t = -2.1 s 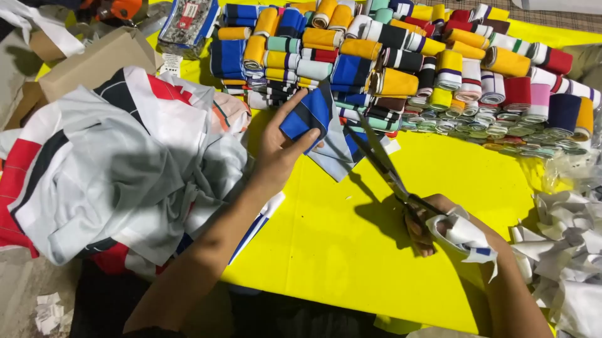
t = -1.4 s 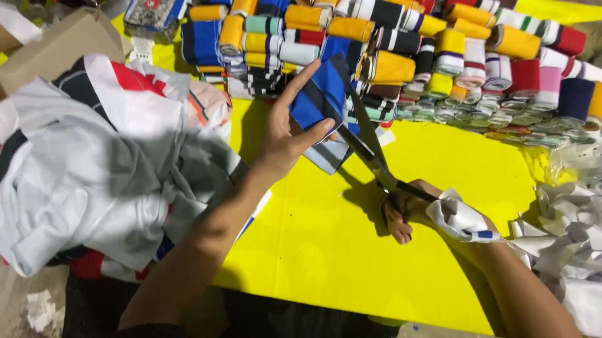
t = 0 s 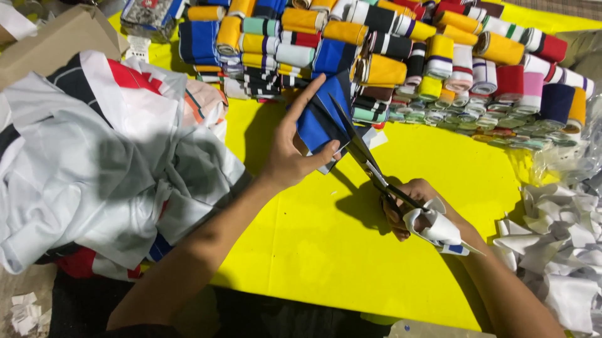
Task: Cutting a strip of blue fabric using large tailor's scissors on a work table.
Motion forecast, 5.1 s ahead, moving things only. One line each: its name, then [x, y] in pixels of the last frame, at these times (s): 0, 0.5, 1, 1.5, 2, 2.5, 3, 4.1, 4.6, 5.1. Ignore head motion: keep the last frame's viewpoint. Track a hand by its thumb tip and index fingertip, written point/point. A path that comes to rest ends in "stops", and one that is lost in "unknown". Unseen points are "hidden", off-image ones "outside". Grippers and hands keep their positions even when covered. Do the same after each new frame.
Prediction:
left hand: [338, 147]/[318, 76] [340, 152]/[316, 77] [337, 147]/[310, 71] [340, 150]/[313, 74] [338, 150]/[313, 70] stops
right hand: [408, 226]/[393, 222] [415, 231]/[395, 226] [415, 230]/[395, 226] [407, 226]/[393, 223] [410, 230]/[394, 226] [407, 230]/[394, 226] [408, 231]/[393, 227] [400, 225]/[391, 224] [407, 230]/[389, 226] [396, 234]/[387, 227]

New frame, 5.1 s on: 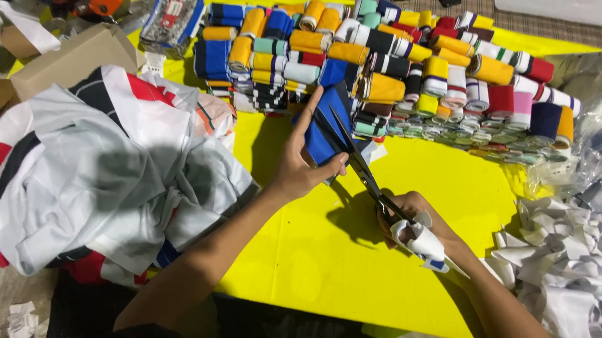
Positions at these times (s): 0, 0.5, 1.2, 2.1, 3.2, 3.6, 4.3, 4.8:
left hand: [347, 158]/[319, 83] [347, 161]/[317, 83] [347, 162]/[316, 81] [349, 162]/[316, 84] [347, 159]/[312, 83] [348, 162]/[313, 83] [336, 140]/[323, 90] [339, 144]/[322, 86]
right hand: [397, 242]/[388, 236] [396, 239]/[391, 237] [396, 237]/[385, 236] [390, 232]/[380, 230] [384, 238]/[385, 237] [389, 240]/[387, 241] [383, 234]/[389, 239] [390, 236]/[390, 240]

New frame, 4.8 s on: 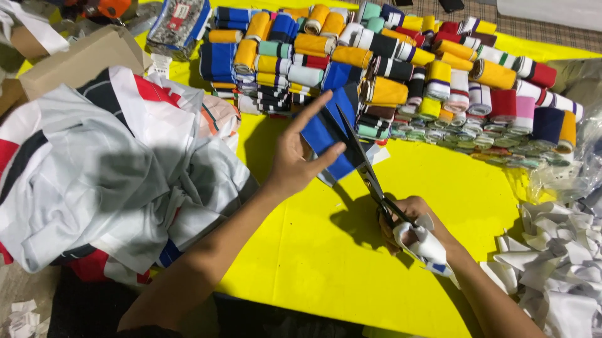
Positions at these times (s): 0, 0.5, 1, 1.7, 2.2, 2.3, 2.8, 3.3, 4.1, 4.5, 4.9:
left hand: [341, 145]/[324, 88] [341, 154]/[322, 87] [342, 152]/[324, 91] [339, 154]/[322, 88] [339, 154]/[321, 88] [339, 153]/[320, 87] [342, 156]/[322, 87] [342, 155]/[321, 86] [335, 156]/[312, 81] stops
right hand: [391, 238]/[391, 241] [396, 244]/[390, 242] [389, 231]/[393, 238] [384, 235]/[389, 239] [380, 236]/[382, 241] [382, 237]/[385, 240] [384, 239]/[385, 244] [390, 236]/[388, 240] [392, 247]/[383, 247] [387, 245]/[382, 242] [385, 252]/[379, 244]

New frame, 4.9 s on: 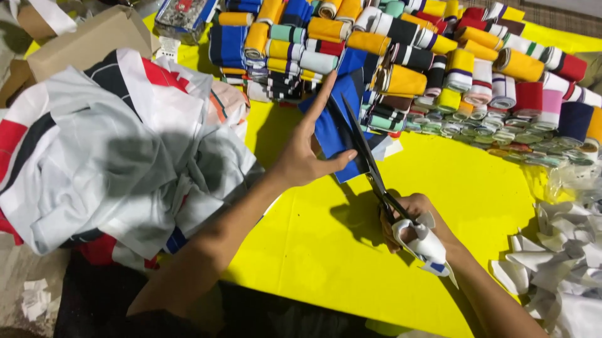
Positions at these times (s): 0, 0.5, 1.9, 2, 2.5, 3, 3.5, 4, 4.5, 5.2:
left hand: [349, 151]/[326, 69] [351, 145]/[329, 69] [349, 146]/[333, 71] [353, 151]/[338, 73] [348, 148]/[332, 71] [349, 155]/[333, 76] [353, 153]/[333, 72] [349, 151]/[329, 71] [353, 155]/[327, 71] [360, 162]/[332, 72]
right hand: [394, 248]/[389, 240] [392, 234]/[391, 235] [410, 238]/[389, 238] [401, 241]/[391, 240] [402, 248]/[393, 242] [398, 249]/[393, 241] [415, 240]/[398, 240] [404, 244]/[392, 244] [395, 247]/[390, 240] [394, 235]/[389, 236]

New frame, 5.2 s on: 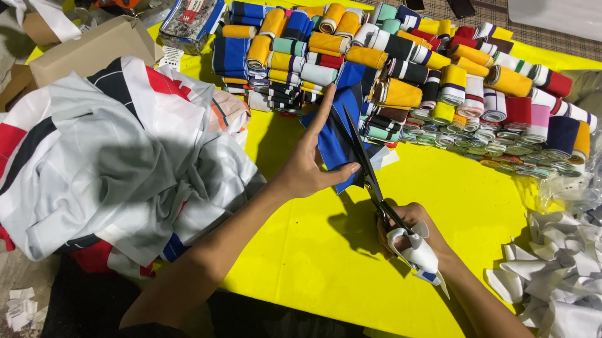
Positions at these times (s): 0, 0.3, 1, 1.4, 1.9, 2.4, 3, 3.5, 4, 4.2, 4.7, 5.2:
blue and black fabric strip: [339, 138] [338, 140] [339, 144] [340, 144] [339, 124] [338, 134] stops
left hand: [357, 170]/[331, 83] [352, 166]/[326, 81] [359, 172]/[330, 84] [361, 171]/[330, 81] [348, 143]/[337, 86] [352, 154]/[340, 88] [347, 151]/[339, 90] [349, 158]/[335, 82] [350, 162]/[333, 82] [351, 161]/[334, 81] [348, 159]/[327, 76] [350, 165]/[330, 81]
right hand: [390, 242]/[386, 243] [388, 250]/[389, 245] [390, 253]/[385, 246] [380, 242]/[389, 243] [378, 242]/[389, 245] [387, 251]/[377, 244] [389, 245]/[385, 245] [386, 243]/[380, 246] [393, 251]/[382, 248] [388, 251]/[380, 245] [386, 257]/[378, 252] [380, 252]/[376, 245]

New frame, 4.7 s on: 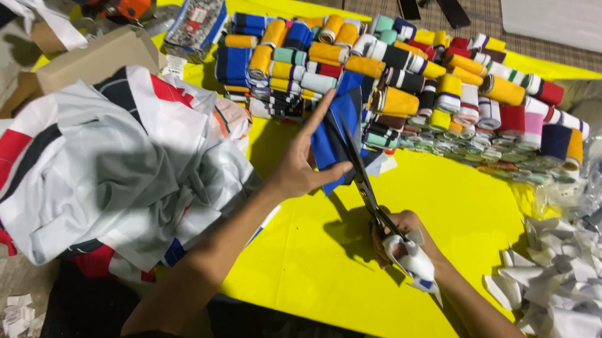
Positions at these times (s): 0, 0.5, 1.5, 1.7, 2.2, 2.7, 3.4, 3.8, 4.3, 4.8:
left hand: [347, 164]/[327, 84] [349, 170]/[329, 89] [346, 151]/[336, 89] [341, 151]/[328, 86] [343, 157]/[329, 85] [347, 162]/[333, 88] [346, 163]/[331, 86] [352, 166]/[333, 94] stops
right hand: [385, 261]/[378, 256] [380, 257]/[375, 249] [383, 243]/[376, 251] [384, 242]/[378, 253] [386, 254]/[376, 249] [384, 253]/[376, 250] [384, 260]/[375, 253] [388, 250]/[382, 262] [379, 247]/[379, 262] [387, 248]/[382, 259]

